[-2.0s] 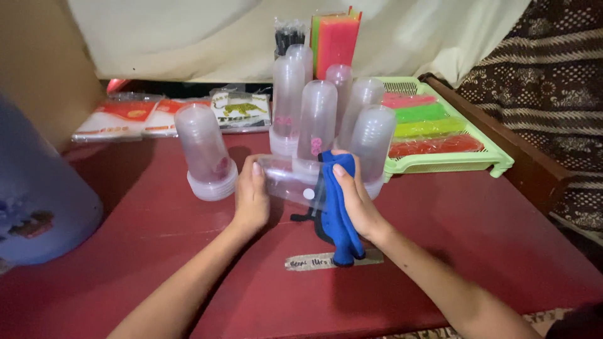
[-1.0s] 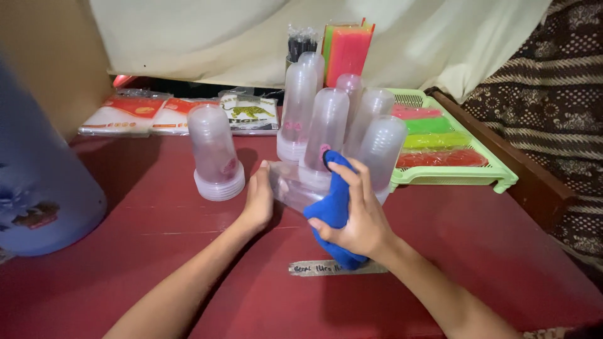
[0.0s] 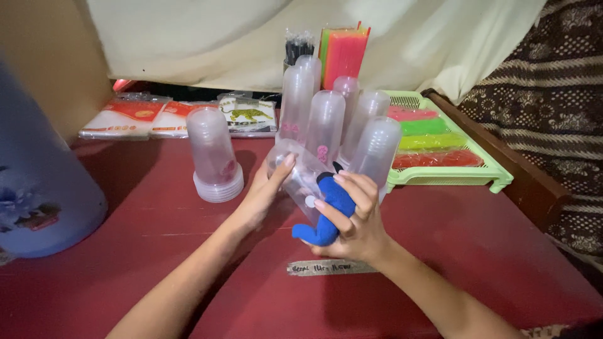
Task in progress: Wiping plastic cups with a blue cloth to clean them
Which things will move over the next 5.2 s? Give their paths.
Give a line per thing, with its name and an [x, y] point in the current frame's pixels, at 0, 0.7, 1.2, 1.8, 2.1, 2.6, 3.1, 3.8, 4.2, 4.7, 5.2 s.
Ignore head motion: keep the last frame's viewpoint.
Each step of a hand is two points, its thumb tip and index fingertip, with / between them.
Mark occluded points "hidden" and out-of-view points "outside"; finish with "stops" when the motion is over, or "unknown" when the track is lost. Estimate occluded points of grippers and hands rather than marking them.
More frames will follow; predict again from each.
blue cloth: [330, 209] [338, 204] [356, 196] [338, 215] [330, 214] [325, 220] [325, 219] [328, 217] [328, 200] [347, 200] [311, 257]
clear plastic cup: [303, 179] [308, 181] [316, 192] [290, 198] [287, 200] [288, 198] [287, 197] [291, 191] [306, 194] [285, 174] [278, 137]
left hand: [301, 161]/[300, 152] [331, 198]/[301, 145] [328, 212]/[319, 155] [324, 225]/[340, 191] [323, 229]/[325, 188] [321, 220]/[313, 194] [321, 225]/[317, 193] [324, 215]/[326, 178] [325, 216]/[315, 169] [299, 164]/[263, 133] [283, 152]/[233, 132]
right hand: [300, 241]/[316, 206] [344, 198]/[346, 153] [385, 182]/[375, 142] [350, 236]/[340, 159] [308, 245]/[319, 172] [302, 243]/[308, 186] [302, 238]/[309, 183] [310, 245]/[328, 175] [313, 223]/[319, 168] [363, 176]/[342, 161] [290, 265]/[287, 236]

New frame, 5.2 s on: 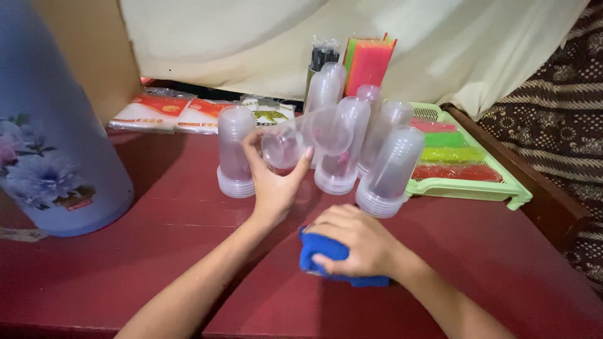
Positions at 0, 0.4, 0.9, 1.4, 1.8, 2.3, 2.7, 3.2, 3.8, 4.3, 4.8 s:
clear plastic cup: [307, 137] [350, 161] [352, 164] [347, 168] [347, 174] [334, 171] [319, 156] [317, 140] [266, 98] [233, 108] [237, 107]
left hand: [311, 152]/[265, 130] [353, 199]/[314, 164] [344, 201]/[328, 196] [339, 192]/[323, 200] [317, 172]/[322, 169] [320, 158]/[329, 151] [312, 157]/[298, 141] [323, 166]/[285, 125] [274, 116]/[211, 103] [249, 107]/[224, 90] [254, 109]/[221, 92]
right hand: [311, 262]/[308, 233] [355, 199]/[333, 173] [344, 203]/[366, 157] [342, 204]/[361, 158] [353, 206]/[353, 167] [355, 190]/[342, 172] [335, 202]/[333, 185] [333, 204]/[330, 186] [332, 206]/[328, 188] [329, 209]/[327, 190] [328, 211]/[327, 190]

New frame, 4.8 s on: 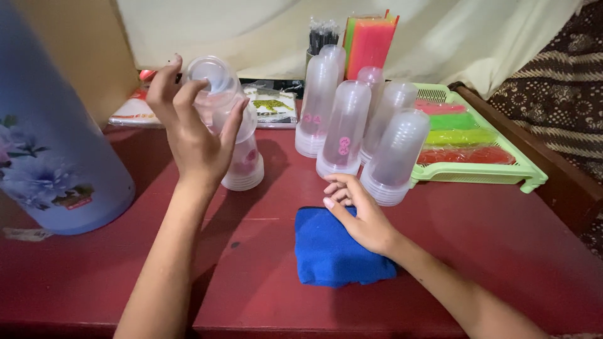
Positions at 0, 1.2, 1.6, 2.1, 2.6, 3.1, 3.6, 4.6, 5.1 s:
clear plastic cup: [220, 97] [235, 117] [238, 130] [239, 133] [238, 134] [238, 134] [233, 138] stops
clear plastic cup: [397, 150] [397, 150] [397, 150] [397, 150] [397, 150] [397, 150] [396, 149] [411, 138] [421, 140]
left hand: [242, 99]/[204, 82] [245, 114]/[229, 83] [249, 124]/[234, 97] [247, 127]/[233, 103] [248, 129]/[233, 104] [249, 130]/[234, 106] [276, 141]/[271, 106] [357, 223]/[368, 197] [358, 225]/[368, 198]
right hand: [328, 202]/[327, 180] [326, 203]/[326, 180] [324, 203]/[324, 181] [325, 204]/[324, 181] [324, 204]/[324, 181] [380, 161]/[391, 150] [393, 142]/[422, 126] [392, 153]/[450, 116] [395, 148]/[466, 141]

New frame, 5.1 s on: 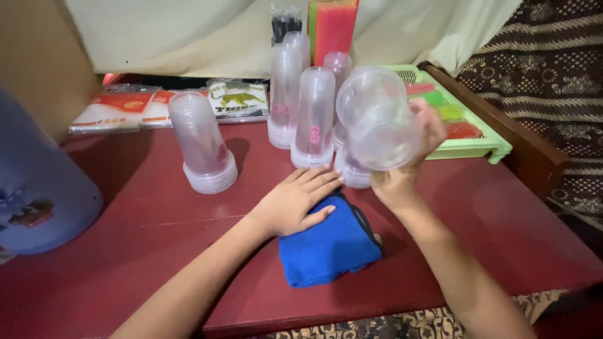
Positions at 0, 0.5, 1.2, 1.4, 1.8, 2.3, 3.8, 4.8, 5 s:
blue cloth: [330, 245] [330, 245] [330, 245] [319, 248] [325, 246] [349, 176] [329, 176] [334, 175] [327, 173]
clear plastic cup: [379, 119] [339, 126] [267, 128] [262, 126] [260, 130] [273, 139] [312, 160] [320, 160] [312, 154]
left hand: [334, 209]/[342, 182] [306, 159]/[315, 149] [237, 124]/[274, 128] [234, 123]/[276, 124] [235, 123]/[272, 128] [248, 129]/[283, 135] [307, 152]/[304, 143] [314, 167]/[309, 147] [319, 173]/[301, 144]
right hand: [361, 129]/[424, 116] [330, 161]/[348, 138] [302, 247]/[294, 213] [298, 280]/[268, 233] [290, 249]/[271, 243] [334, 144]/[329, 128] [334, 161]/[339, 132] [338, 156]/[346, 124] [325, 167]/[344, 120]

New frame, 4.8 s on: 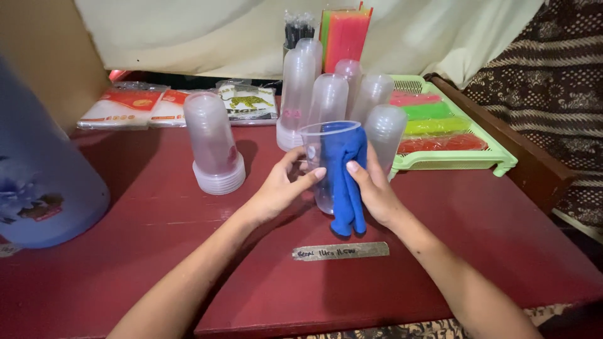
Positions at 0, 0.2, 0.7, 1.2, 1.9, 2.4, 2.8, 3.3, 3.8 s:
clear plastic cup: [330, 165] [323, 158] [335, 156] [327, 150] [329, 155] [332, 157] [328, 158] [333, 156] [324, 158]
left hand: [324, 171]/[318, 152] [329, 177]/[312, 148] [320, 176]/[314, 135] [328, 175]/[312, 130] [329, 181]/[304, 119] [315, 168]/[307, 127] [330, 188]/[308, 141] [332, 184]/[304, 133] [336, 181]/[315, 156]
right hand: [349, 161]/[356, 130] [335, 171]/[355, 126] [358, 160]/[362, 132] [332, 176]/[362, 125] [334, 179]/[361, 126] [336, 174]/[363, 126] [331, 184]/[363, 125] [345, 169]/[365, 126] [357, 158]/[361, 124]

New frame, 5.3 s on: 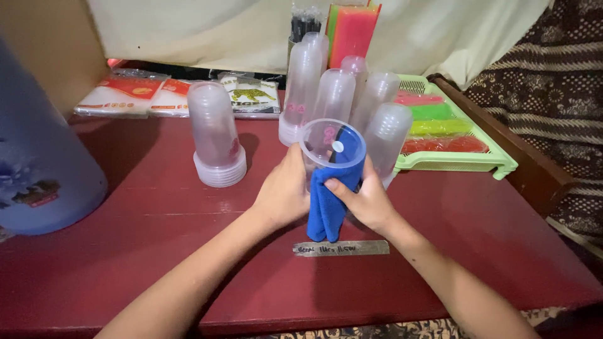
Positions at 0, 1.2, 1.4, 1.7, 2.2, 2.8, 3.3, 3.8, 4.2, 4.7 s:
blue cloth: [334, 186] [355, 175] [356, 177] [347, 178] [353, 178] [348, 179] [342, 182] [342, 184] stops
clear plastic cup: [331, 156] [351, 155] [349, 156] [342, 155] [350, 157] [341, 154] [339, 154] [339, 156] [334, 165] [336, 168]
left hand: [325, 184]/[311, 153] [327, 165]/[326, 137] [332, 167]/[334, 156] [336, 186]/[319, 152] [330, 158]/[328, 141] [326, 162]/[319, 133] [328, 165]/[307, 122] [330, 164]/[313, 138] [318, 147]/[320, 140] [329, 169]/[324, 148]
right hand: [327, 182]/[343, 147] [362, 144]/[353, 146] [356, 141]/[356, 147] [337, 165]/[356, 133] [360, 150]/[358, 154] [348, 149]/[348, 150] [341, 160]/[349, 157] [335, 164]/[347, 155] [343, 158]/[346, 157] [343, 157]/[349, 152]

